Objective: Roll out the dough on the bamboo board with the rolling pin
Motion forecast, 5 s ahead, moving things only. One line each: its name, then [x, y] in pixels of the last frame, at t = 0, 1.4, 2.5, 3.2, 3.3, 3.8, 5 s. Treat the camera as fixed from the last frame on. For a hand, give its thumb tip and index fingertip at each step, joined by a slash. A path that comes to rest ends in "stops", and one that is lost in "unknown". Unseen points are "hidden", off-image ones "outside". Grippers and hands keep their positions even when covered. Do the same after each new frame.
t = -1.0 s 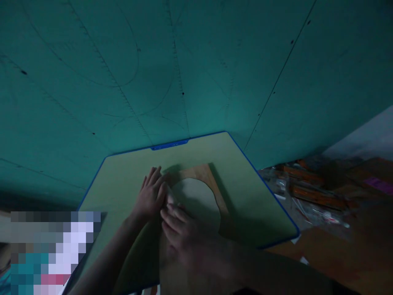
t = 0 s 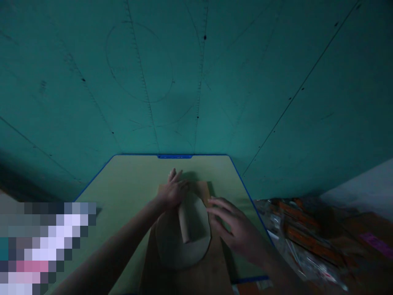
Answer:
wooden rolling pin: [181, 206] [182, 201] [202, 208] [197, 211] [192, 204] [195, 207] [186, 195]
left hand: [186, 186]/[189, 183] [181, 207]/[177, 194] [207, 236]/[202, 209] [203, 223]/[195, 201] [198, 205]/[189, 190] [200, 210]/[190, 190] [170, 208]/[176, 202]
right hand: [213, 219]/[203, 212] [188, 180]/[186, 177] [217, 209]/[212, 193] [208, 197]/[207, 185] [204, 186]/[204, 177] [210, 196]/[210, 183] [221, 211]/[216, 195]

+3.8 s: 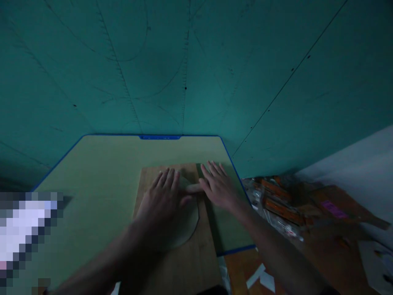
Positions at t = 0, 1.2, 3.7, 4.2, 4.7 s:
wooden rolling pin: [184, 191] [173, 180] hidden hidden [120, 212]
left hand: [189, 194]/[178, 174] [154, 193]/[162, 187] unknown
right hand: [199, 179]/[200, 166] [210, 193]/[206, 178] unknown

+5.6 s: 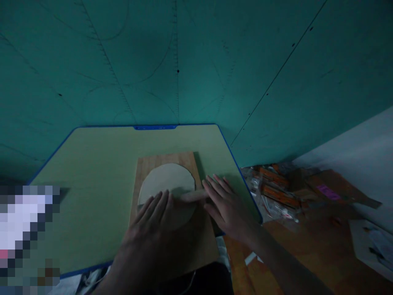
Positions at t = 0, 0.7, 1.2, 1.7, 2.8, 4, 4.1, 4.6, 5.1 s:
wooden rolling pin: [182, 200] [183, 201] [178, 180] [185, 179] [155, 210] [153, 187] [154, 195] [167, 200] [165, 179]
left hand: [181, 224]/[185, 198] [186, 228]/[177, 195] [184, 185]/[174, 168] [187, 176]/[174, 164] [139, 216]/[143, 199] [161, 168]/[158, 159] [155, 180]/[150, 167] [169, 190]/[170, 176] [161, 159]/[161, 160]
right hand: [202, 198]/[199, 177] [206, 209]/[204, 183] [196, 173]/[196, 162] [200, 176]/[201, 167] [174, 190]/[171, 175] [171, 159]/[168, 150] [170, 171]/[168, 158] [175, 181]/[173, 168] [174, 155]/[170, 151]

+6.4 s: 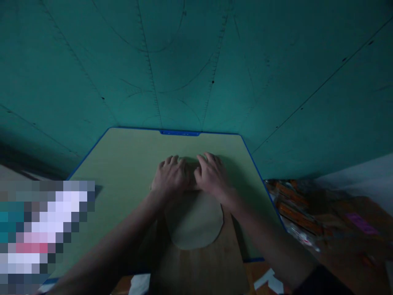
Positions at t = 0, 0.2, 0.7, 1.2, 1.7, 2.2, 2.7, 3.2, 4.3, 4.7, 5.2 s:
wooden rolling pin: [188, 186] [188, 179] [192, 215] [190, 174] [190, 209] [186, 175] [192, 209] [193, 217] [193, 210] stops
left hand: [184, 168]/[183, 163] [183, 160]/[181, 156] [190, 231]/[186, 201] [182, 150]/[180, 151] [184, 218]/[182, 195] [182, 159]/[176, 148] [200, 246]/[194, 205] [210, 277]/[203, 218] [169, 223]/[168, 196] [173, 227]/[170, 200] [173, 225]/[169, 200]
right hand: [198, 166]/[196, 159] [199, 157]/[197, 154] [200, 227]/[199, 198] [198, 150]/[197, 146] [197, 223]/[198, 194] [195, 158]/[195, 149] [201, 232]/[196, 202] [200, 253]/[193, 216] [216, 219]/[211, 196] [180, 248]/[183, 211] [209, 232]/[201, 211]

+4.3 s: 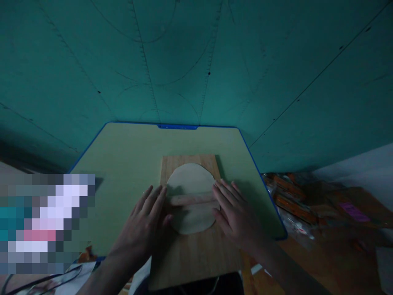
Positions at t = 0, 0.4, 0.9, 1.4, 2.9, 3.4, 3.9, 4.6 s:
wooden rolling pin: [192, 199] [193, 200] [191, 201] [189, 200] [188, 202] [190, 205] [192, 204] [186, 192]
left hand: [169, 211]/[168, 186] [173, 215]/[169, 190] [173, 214]/[169, 190] [173, 213]/[170, 192] [171, 215]/[169, 198] [175, 188]/[174, 189] [178, 192]/[180, 192] [183, 186]/[176, 172]
right hand: [213, 207]/[209, 186] [180, 233]/[182, 200] [207, 219]/[200, 200] [197, 201]/[202, 201] [208, 194]/[207, 197] [211, 184]/[207, 181] [207, 181]/[205, 172] [196, 166]/[194, 159]

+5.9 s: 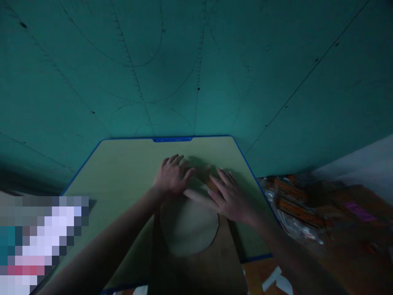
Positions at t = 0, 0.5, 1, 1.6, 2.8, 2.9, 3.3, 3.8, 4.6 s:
wooden rolling pin: [196, 197] [176, 212] [204, 213] [203, 217] [187, 222] [180, 224] [207, 220] [182, 223] [186, 228]
left hand: [193, 170]/[190, 164] [170, 185]/[177, 172] [219, 186]/[216, 178] [233, 195]/[228, 178] [196, 199]/[204, 187] [185, 199]/[195, 182] [240, 206]/[238, 183] [189, 202]/[198, 186] [188, 207]/[198, 188]
right hand: [208, 194]/[203, 181] outside/[151, 253] [195, 273]/[184, 240] [200, 266]/[191, 245] outside/[160, 265] outside/[150, 266] [213, 269]/[201, 246] [156, 294]/[152, 267] outside/[155, 270]

